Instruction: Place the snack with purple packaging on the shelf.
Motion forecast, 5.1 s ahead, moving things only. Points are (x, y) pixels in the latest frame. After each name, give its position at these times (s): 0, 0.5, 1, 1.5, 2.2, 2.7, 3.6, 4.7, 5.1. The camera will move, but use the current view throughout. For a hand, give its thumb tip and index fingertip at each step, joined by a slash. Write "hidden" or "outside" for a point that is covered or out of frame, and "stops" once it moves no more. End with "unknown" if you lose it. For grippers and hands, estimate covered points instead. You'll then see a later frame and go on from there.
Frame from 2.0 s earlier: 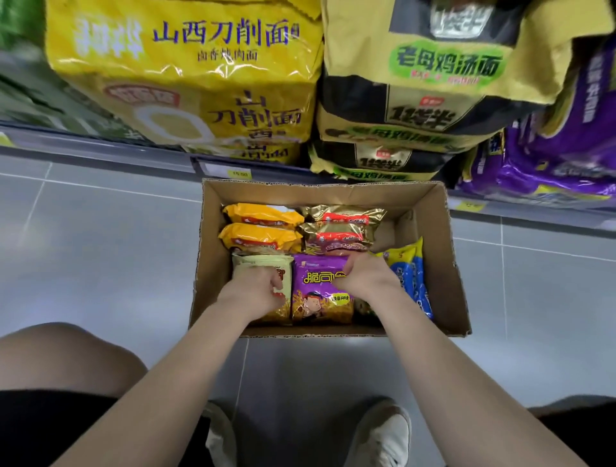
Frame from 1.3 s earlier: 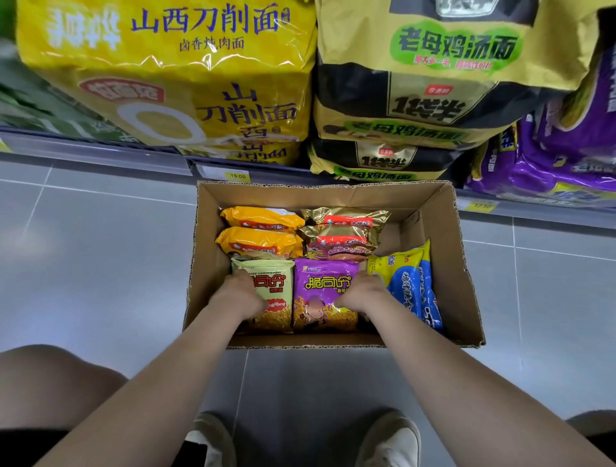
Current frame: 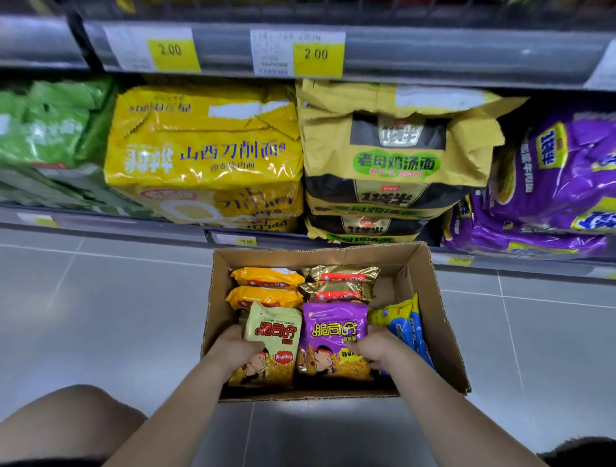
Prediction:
pale green noodle snack packet: (269, 345) (242, 263) hidden hidden hidden hidden hidden hidden hidden
purple noodle snack packet: (335, 340) (429, 258) hidden hidden hidden hidden hidden hidden hidden
left hand: (264, 347)/(261, 338) (211, 267)/(222, 277) unknown
right hand: (345, 341)/(349, 337) (444, 277)/(457, 270) unknown

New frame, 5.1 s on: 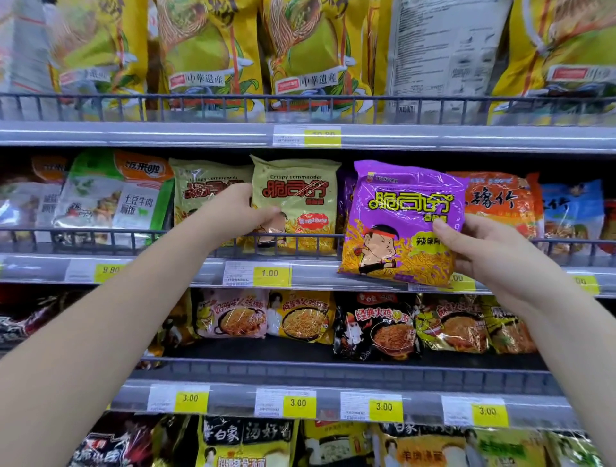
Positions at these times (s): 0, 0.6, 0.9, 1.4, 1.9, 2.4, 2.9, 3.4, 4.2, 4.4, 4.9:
purple noodle snack packet: (404, 225) (396, 229) (394, 228) (390, 215) (386, 201) (386, 194) (382, 201) (378, 208) (384, 209) (384, 209) hidden
left hand: (283, 206)/(273, 203) (289, 222)/(265, 212) (287, 221)/(245, 196) (344, 215)/(335, 191) (370, 208)/(340, 183) (373, 197)/(341, 175) (366, 216)/(350, 193) (363, 214)/(351, 216) (345, 323)/(336, 313) (305, 398)/(301, 384) outside
right hand: (432, 224)/(419, 224) (424, 227)/(413, 222) (421, 225)/(411, 220) (418, 210)/(410, 214) (411, 190)/(420, 193) (424, 185)/(419, 177) (413, 204)/(413, 190) (406, 215)/(411, 216) (361, 280)/(362, 282) (311, 335)/(314, 337) outside

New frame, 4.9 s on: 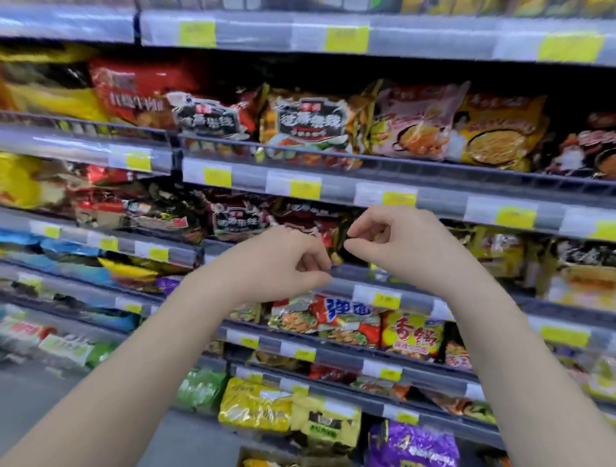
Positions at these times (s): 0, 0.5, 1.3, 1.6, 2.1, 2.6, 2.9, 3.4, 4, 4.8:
left hand: (333, 275)/(332, 268) (260, 357)/(261, 356) (261, 458)/(262, 451) outside outside outside outside outside outside outside
right hand: (344, 240)/(349, 239) (273, 325)/(276, 323) (294, 439)/(297, 435) outside outside outside outside outside outside outside

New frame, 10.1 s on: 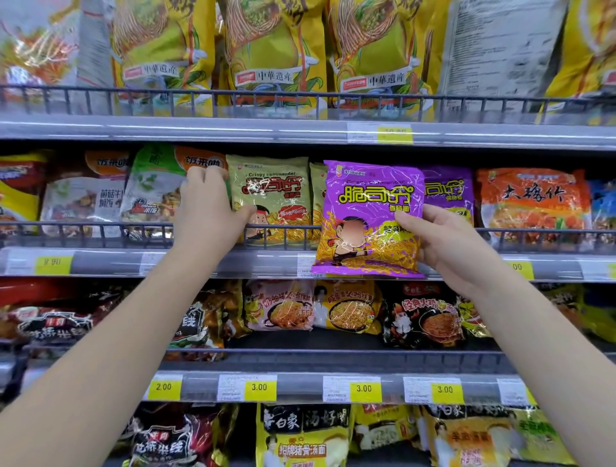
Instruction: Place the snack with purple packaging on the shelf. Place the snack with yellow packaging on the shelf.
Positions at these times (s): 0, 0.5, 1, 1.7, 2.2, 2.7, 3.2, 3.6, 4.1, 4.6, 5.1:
purple noodle snack packet: (371, 220) (393, 210) (429, 202) (442, 187) (439, 201) (444, 204) (449, 201) (449, 201) hidden hidden hidden
left hand: (255, 205)/(225, 174) (364, 196)/(352, 190) (415, 210)/(400, 186) (430, 184)/(406, 165) (426, 212)/(405, 187) (422, 216)/(402, 192) (437, 269)/(429, 259) (397, 369)/(388, 358) outside outside outside
right hand: (394, 214)/(387, 213) (422, 207)/(410, 204) (456, 195)/(457, 195) (476, 180)/(484, 171) (474, 202)/(482, 194) (479, 208)/(489, 192) (457, 235)/(462, 228) (421, 350)/(420, 338) (314, 465)/(312, 454) outside outside

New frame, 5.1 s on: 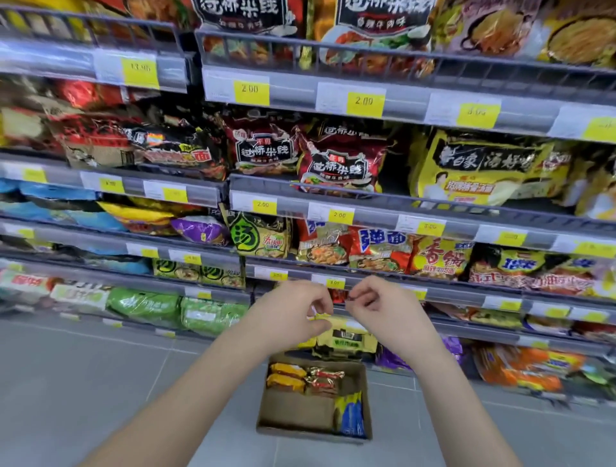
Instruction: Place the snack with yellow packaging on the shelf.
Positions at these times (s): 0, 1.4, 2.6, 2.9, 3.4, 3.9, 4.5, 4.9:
yellow-orange noodle packet: (286, 383) (286, 383) (288, 391) (290, 395) (288, 399) (287, 398) (292, 385) (299, 375)
yellow-orange noodle packet: (288, 371) (288, 371) (288, 371) (287, 373) (287, 373) (283, 374) (301, 366) (328, 365)
left hand: (333, 323)/(330, 312) (286, 389)/(285, 376) (277, 391)/(279, 382) (277, 393)/(281, 380) (279, 396)/(282, 383) (275, 410)/(277, 397) (284, 388)/(284, 376) (291, 377)/(285, 358)
right hand: (347, 303)/(350, 298) (305, 389)/(305, 384) (304, 379)/(304, 370) (301, 374)/(298, 366) (299, 377)/(300, 368) (293, 375)/(292, 367) (310, 365)/(310, 361) (338, 361)/(338, 356)

